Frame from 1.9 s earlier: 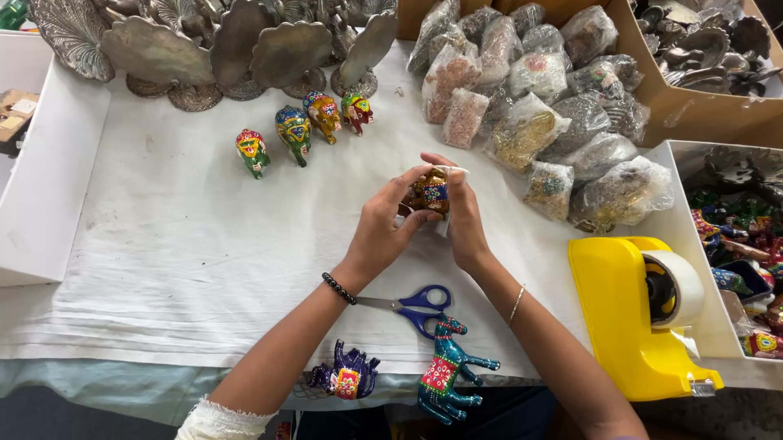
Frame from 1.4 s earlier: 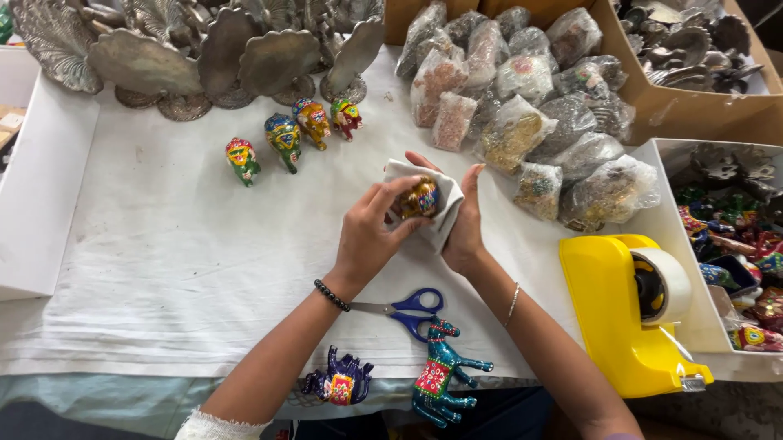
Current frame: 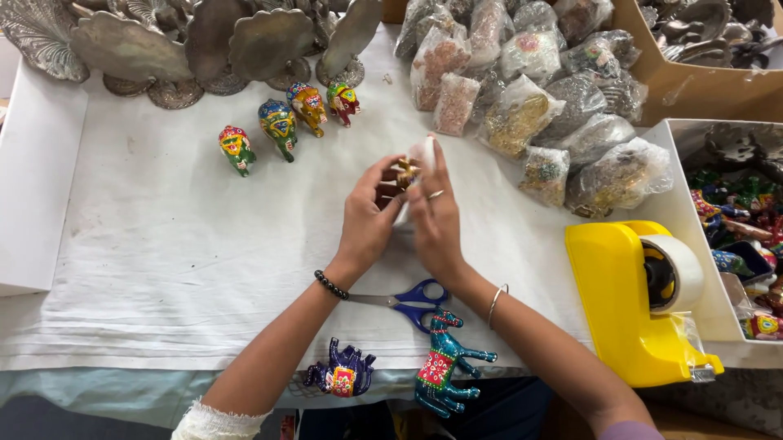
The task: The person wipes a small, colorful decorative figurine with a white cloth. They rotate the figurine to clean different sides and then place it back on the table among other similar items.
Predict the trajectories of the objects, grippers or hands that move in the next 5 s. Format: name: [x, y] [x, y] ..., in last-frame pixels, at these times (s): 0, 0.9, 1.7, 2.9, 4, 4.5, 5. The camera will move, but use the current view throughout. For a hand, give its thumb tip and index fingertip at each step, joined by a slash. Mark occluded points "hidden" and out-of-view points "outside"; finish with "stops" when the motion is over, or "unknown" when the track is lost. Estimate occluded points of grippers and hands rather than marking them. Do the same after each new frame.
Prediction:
gold painted elephant figurine: [399, 177] [376, 192] [402, 215] hidden hidden hidden [420, 212]
white wiping cloth: [420, 165] [384, 186] [403, 200] hidden [397, 192] [412, 172] [417, 177]
left hand: [408, 192]/[399, 156] [400, 193]/[391, 157] [415, 225]/[421, 216] [417, 217]/[420, 211] [409, 219]/[405, 215] [407, 220]/[409, 212] [422, 219]/[430, 207]
right hand: [418, 188]/[415, 150] [384, 211]/[378, 169] [409, 184]/[392, 159] [402, 203]/[379, 175] [402, 214]/[374, 179] [391, 212]/[372, 183] [437, 173]/[419, 130]

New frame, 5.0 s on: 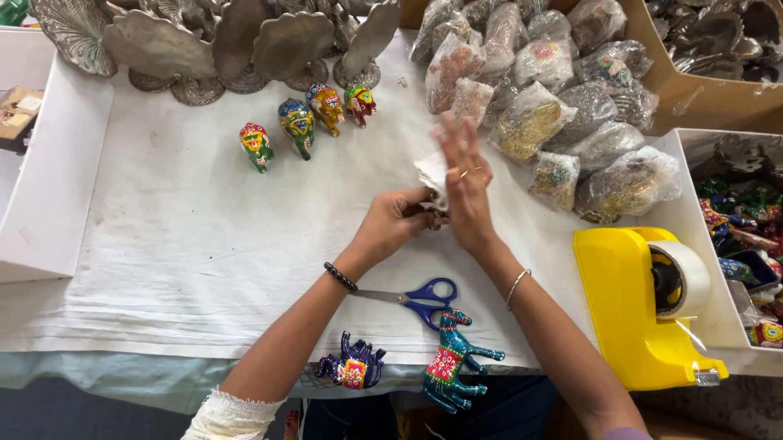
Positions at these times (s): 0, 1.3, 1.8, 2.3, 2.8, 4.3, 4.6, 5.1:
gold painted elephant figurine: [432, 210] [437, 207] [423, 190] [418, 195] [418, 192] [444, 206] [422, 200] [442, 213]
white wiping cloth: [432, 175] [438, 175] [435, 172] [426, 177] hidden [458, 206] [428, 223] [446, 185]
left hand: [433, 217]/[442, 206] [435, 219]/[448, 186] [422, 204]/[430, 170] [423, 205]/[431, 177] [426, 203]/[430, 171] [437, 221]/[454, 188] [430, 211]/[441, 179] [434, 228]/[451, 196]
right hand: [452, 171]/[435, 129] [450, 164]/[448, 122] [447, 184]/[438, 128] [435, 182]/[421, 134] [432, 175]/[415, 154] [479, 166]/[471, 118] [438, 197]/[422, 150] [472, 184]/[459, 125]

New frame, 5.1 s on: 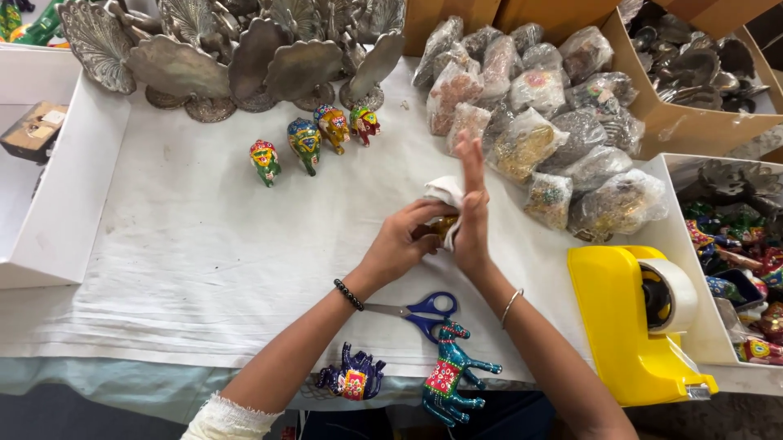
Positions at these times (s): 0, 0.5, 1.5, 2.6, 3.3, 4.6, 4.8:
gold painted elephant figurine: [443, 226] [439, 220] [434, 220] [421, 204] hidden [433, 208] [429, 203]
white wiping cloth: [448, 199] [440, 196] [443, 213] [423, 209] [428, 203] [442, 199] [439, 197]
left hand: [435, 240]/[452, 210] [432, 232]/[448, 199] [434, 233]/[449, 200] [427, 213]/[431, 184] [426, 227]/[439, 195] [440, 225]/[443, 196] [436, 218]/[439, 188]
right hand: [472, 198]/[460, 143] [461, 182]/[456, 142] [449, 181]/[457, 137] [435, 203]/[441, 154] [437, 200]/[439, 153] [458, 185]/[459, 143] [459, 182]/[456, 143]

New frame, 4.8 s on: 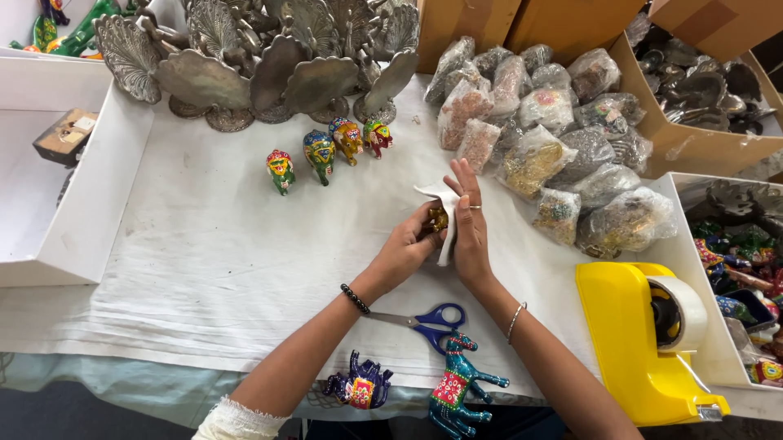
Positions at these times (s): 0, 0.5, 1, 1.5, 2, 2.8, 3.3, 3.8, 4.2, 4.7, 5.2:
gold painted elephant figurine: [437, 219] [429, 214] [422, 209] hidden hidden [444, 248] hidden hidden hidden hidden hidden
white wiping cloth: [447, 213] [421, 207] [437, 210] [423, 211] [416, 218] [446, 232] [445, 235] [439, 234] [443, 224] [443, 232] [428, 226]
left hand: [443, 233]/[447, 205] [424, 213]/[425, 181] [431, 220]/[434, 190] [424, 218]/[428, 191] [424, 214]/[441, 209] [453, 258]/[455, 237] [444, 257]/[449, 236] [443, 245]/[448, 228] [447, 236]/[448, 212] [447, 251]/[451, 230] [433, 227]/[435, 206]
right hand: [466, 199]/[464, 161] [438, 209]/[435, 177] [460, 199]/[449, 189] [424, 219]/[423, 203] [429, 240]/[416, 239] [488, 204]/[472, 163] [489, 206]/[463, 165] [472, 212]/[450, 178] [473, 207]/[449, 177] [479, 210]/[449, 178] [450, 213]/[437, 179]

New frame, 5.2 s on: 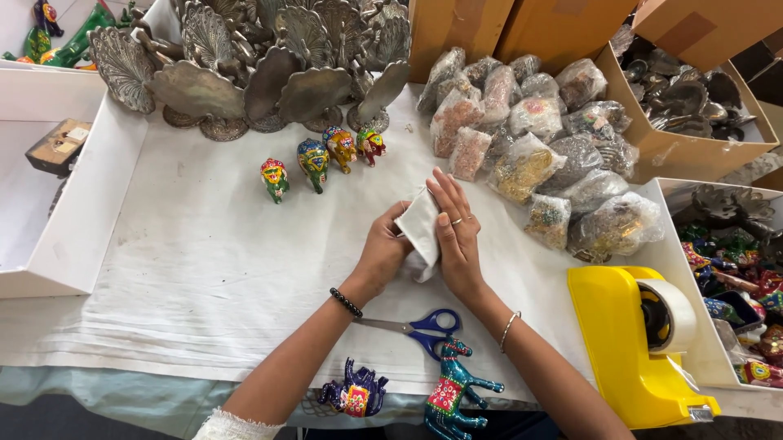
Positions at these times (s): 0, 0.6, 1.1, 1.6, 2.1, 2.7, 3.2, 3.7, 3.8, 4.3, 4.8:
gold painted elephant figurine: hidden hidden [448, 244] [445, 237] [439, 235] [431, 229] [427, 226] [425, 215] [441, 237] [444, 233] hidden
white wiping cloth: [421, 229] [438, 233] [453, 225] [454, 226] [446, 233] [440, 237] [437, 252] [424, 243] [448, 223] [457, 228] [445, 235]
left hand: [425, 230]/[427, 209] [440, 254]/[444, 223] [449, 259]/[446, 242] [444, 252]/[443, 231] [441, 248]/[443, 226] [436, 239]/[440, 217] [432, 233]/[435, 214] [427, 235]/[432, 205] [437, 250]/[447, 223] [437, 247]/[446, 218] [441, 250]/[445, 227]
right hand: [443, 216]/[430, 182] [464, 202]/[440, 174] [475, 198]/[452, 170] [472, 206]/[456, 165] [458, 217]/[449, 171] [450, 233]/[445, 183] [442, 220]/[427, 182] [437, 235]/[441, 184] [467, 214]/[469, 162] [490, 207]/[475, 158] [485, 200]/[508, 154]

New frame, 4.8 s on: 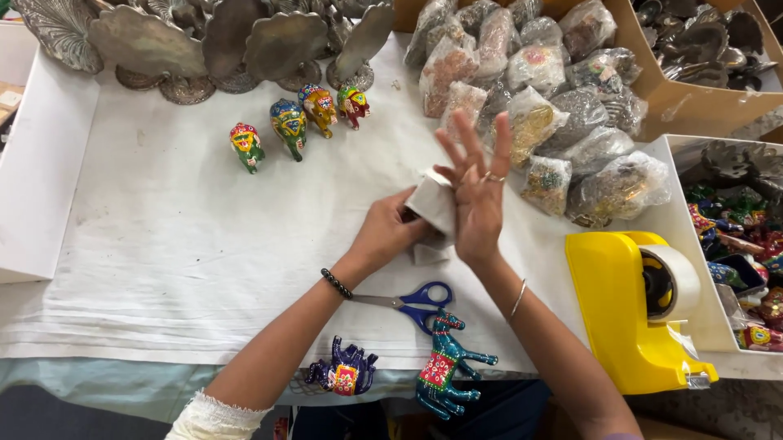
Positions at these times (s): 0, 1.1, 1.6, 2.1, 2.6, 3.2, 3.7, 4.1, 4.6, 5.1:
gold painted elephant figurine: hidden hidden [445, 220] [448, 225] [451, 225] [446, 224] [445, 225] [434, 208] [440, 209] [434, 216]
white wiping cloth: [434, 208] [430, 208] [442, 199] [446, 193] [454, 188] [447, 190] [449, 201] [434, 197] [438, 234] [431, 195]
left hand: [432, 223]/[435, 198] [439, 240]/[438, 228] [444, 238]/[452, 215] [442, 240]/[455, 210] [440, 240]/[455, 215] [440, 241]/[452, 213] [438, 242]/[451, 218] [433, 226]/[441, 205] [436, 219]/[445, 197] [437, 221]/[441, 209]
right hand: [478, 169]/[504, 116] [447, 169]/[440, 135] [501, 160]/[508, 120] [496, 158]/[490, 122] [490, 160]/[492, 122] [495, 169]/[497, 120] [485, 184]/[493, 121] [444, 209]/[446, 147] [451, 172]/[458, 127] [462, 194]/[473, 142]

